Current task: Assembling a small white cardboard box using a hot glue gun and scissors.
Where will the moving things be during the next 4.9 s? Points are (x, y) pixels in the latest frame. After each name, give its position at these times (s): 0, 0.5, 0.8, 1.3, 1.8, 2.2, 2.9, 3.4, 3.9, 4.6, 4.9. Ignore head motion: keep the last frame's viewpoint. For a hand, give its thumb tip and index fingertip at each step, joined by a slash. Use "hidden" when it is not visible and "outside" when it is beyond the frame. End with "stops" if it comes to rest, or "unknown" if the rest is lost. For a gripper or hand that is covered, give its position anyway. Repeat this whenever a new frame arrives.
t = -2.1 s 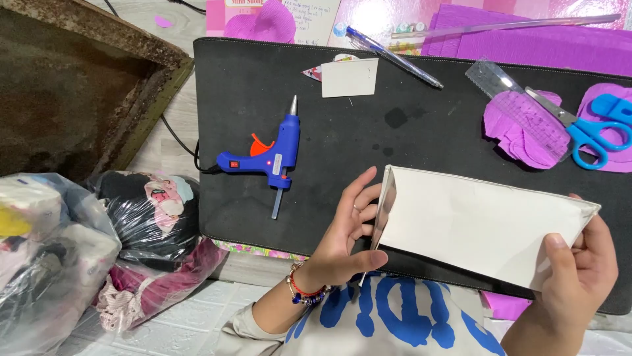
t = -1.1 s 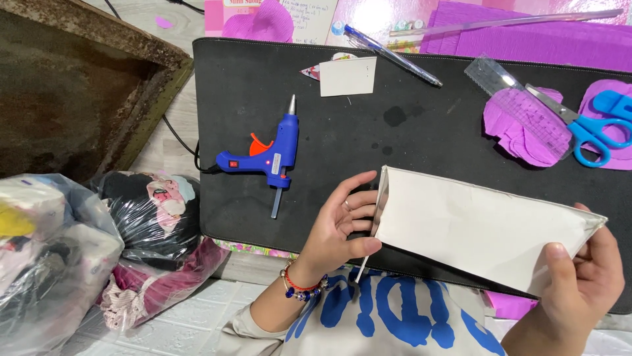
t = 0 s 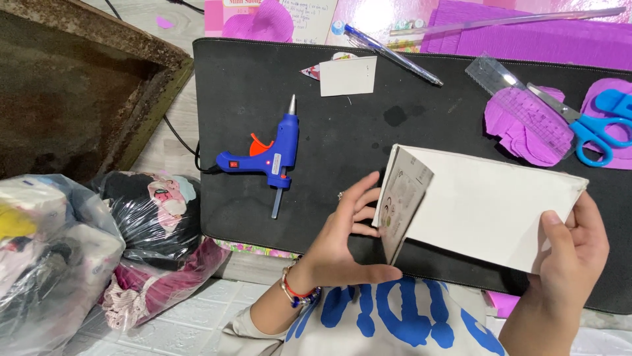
white cardboard box piece: (479, 210) (478, 208) (474, 206) (409, 213) (483, 281) (481, 279) (485, 280) (504, 264) (377, 207) (366, 192) (364, 194)
blue hot glue gun: (278, 152) (278, 152) (278, 152) (278, 152) (278, 152) (278, 152) (278, 152) (278, 152) (278, 152) (279, 206) (291, 208)
left hand: (395, 273)/(375, 171) (378, 265)/(371, 182) (354, 249)/(367, 182) (347, 232)/(322, 178) (400, 292)/(404, 248) (399, 307)/(411, 264) (387, 285)/(418, 268) (419, 291)/(426, 240) (235, 191)/(244, 155) (259, 198)/(267, 183) (282, 187)/(279, 189)
right hand: (547, 214)/(566, 183) (549, 216)/(568, 184) (547, 213)/(566, 182) (506, 219)/(532, 188) (440, 326)/(453, 323) (445, 333)/(450, 326) (453, 337)/(466, 320) outside/(467, 303) (345, 144)/(354, 147) (347, 130)/(361, 138) (360, 131)/(352, 135)

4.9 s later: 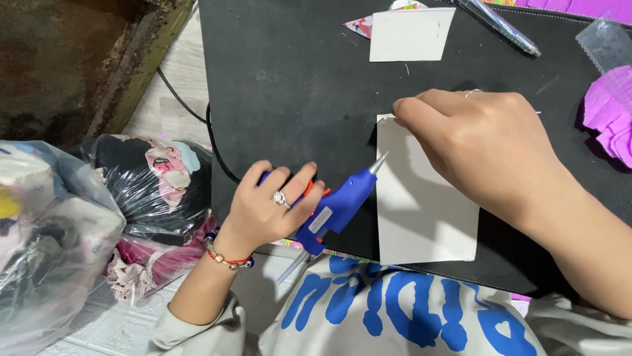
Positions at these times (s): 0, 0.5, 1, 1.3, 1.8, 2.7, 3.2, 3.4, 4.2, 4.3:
white cardboard box piece: (427, 198) (427, 198) (430, 199) (431, 198) (433, 196) (436, 196) (435, 197) (435, 197) (440, 195) (440, 195)
blue hot glue gun: (331, 208) (346, 187) (346, 186) (350, 186) (326, 199) (346, 177) (334, 189) (327, 195) (271, 131) (270, 128)
left hand: (321, 181)/(317, 186) (336, 160)/(327, 167) (334, 158)/(324, 166) (339, 161)/(328, 166) (316, 177)/(315, 171) (336, 160)/(332, 157) (325, 164)/(322, 162) (318, 172)/(316, 166) (292, 157)/(288, 139) (290, 155)/(288, 136)
right hand: (428, 115)/(418, 120) (450, 120)/(423, 123) (457, 122)/(425, 123) (455, 119)/(429, 125) (428, 114)/(424, 117) (448, 122)/(429, 122) (451, 124)/(430, 124) (446, 123)/(426, 120) (443, 119)/(412, 107) (441, 119)/(413, 106)

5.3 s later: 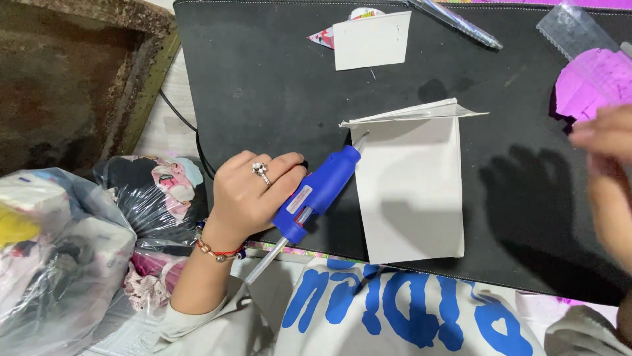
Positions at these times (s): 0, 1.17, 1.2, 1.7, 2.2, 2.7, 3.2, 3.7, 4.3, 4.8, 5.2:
white cardboard box piece: (409, 180) (409, 181) (409, 182) (409, 182) (409, 181) (400, 193) (396, 188) stops
blue hot glue gun: (312, 193) (322, 179) (322, 179) (304, 201) (289, 205) (302, 185) (304, 181) (306, 175) stops
left hand: (299, 174)/(299, 174) (321, 182)/(306, 169) (319, 180)/(306, 170) (298, 189)/(292, 181) (274, 176)/(275, 183) (294, 158)/(286, 168) (290, 151)/(286, 164) (296, 149)/(290, 159) (296, 145)/(290, 159) stops
right hand: (595, 164)/(572, 152) (424, 222)/(418, 212) (424, 221)/(419, 211) (427, 223)/(419, 209) (454, 197)/(448, 180) (380, 102)/(376, 120) (380, 93)/(369, 111) (384, 92)/(369, 111) (386, 89)/(369, 111) (377, 89)/(371, 109) (379, 89)/(371, 110)

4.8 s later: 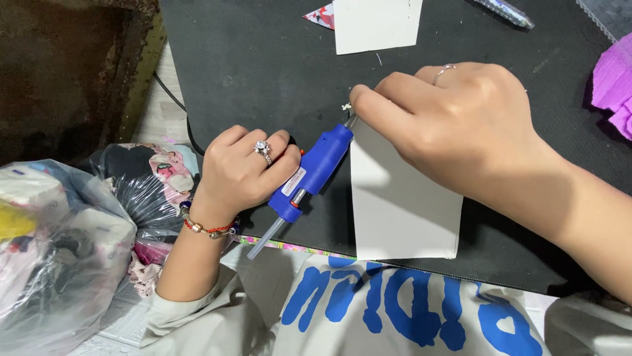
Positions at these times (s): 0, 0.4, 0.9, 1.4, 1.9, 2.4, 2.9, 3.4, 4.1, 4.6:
blue hot glue gun: (307, 171) (308, 171) (308, 172) (306, 172) (304, 172) (302, 173) (301, 177) (300, 179) (288, 205) (280, 223)
left hand: (295, 139)/(287, 155) (296, 137)/(288, 155) (296, 139)/(289, 153) (292, 137)/(284, 154) (289, 137)/(282, 155) (286, 138)/(281, 155) (288, 143)/(281, 157) (285, 143)/(280, 158) (260, 172)/(271, 175) (282, 195)/(261, 194)
right hand: (384, 76)/(378, 100) (387, 75)/(377, 100) (390, 76)/(377, 102) (384, 76)/(379, 101) (387, 76)/(376, 100) (391, 77)/(376, 100) (368, 85)/(372, 105) (381, 85)/(369, 105) (384, 114)/(350, 86) (395, 117)/(345, 95)

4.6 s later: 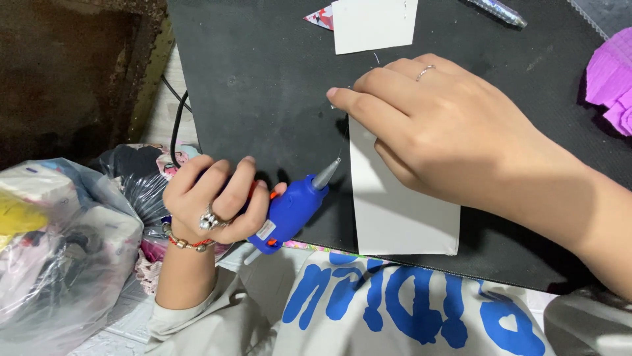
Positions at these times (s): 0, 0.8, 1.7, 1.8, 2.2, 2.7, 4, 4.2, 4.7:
white cardboard box piece: (403, 193) (408, 178) stops
blue hot glue gun: (279, 215) (218, 293) (16, 201) outside outside outside (220, 160) (220, 160) (236, 156)
left hand: (281, 188)/(261, 187) (209, 248)/(175, 261) (44, 231)/(68, 232) outside/(7, 274) outside outside (313, 254)/(298, 208) (235, 190)/(221, 156) (206, 172)/(214, 142)
right hand: (389, 111)/(341, 91) (500, 230)/(498, 222) (522, 221)/(517, 221) (525, 216)/(518, 217) (529, 213)/(517, 218) (528, 212)/(512, 216) (482, 205)/(462, 199) (478, 206)/(461, 197) (476, 203)/(459, 196)

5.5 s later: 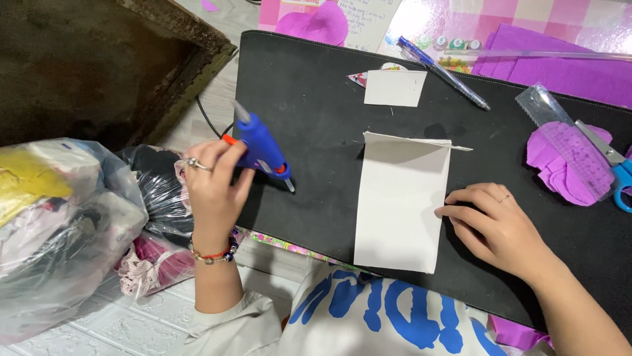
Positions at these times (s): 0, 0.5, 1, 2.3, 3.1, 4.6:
blue hot glue gun: (257, 148) (278, 178) (271, 164) (268, 146) (274, 146) (280, 151)
handwritten paper note: (367, 22) (367, 22) (367, 22) (372, 8) (378, 14) (378, 14)
left hand: (248, 161)/(243, 145) (250, 167)/(269, 165) (245, 165)/(259, 149) (250, 153)/(258, 131) (252, 154)/(264, 131) (260, 164)/(265, 143)
right hand: (454, 220)/(440, 213) (455, 218)/(441, 213) (539, 198)/(535, 191) (378, 5)/outside (387, 5)/outside outside

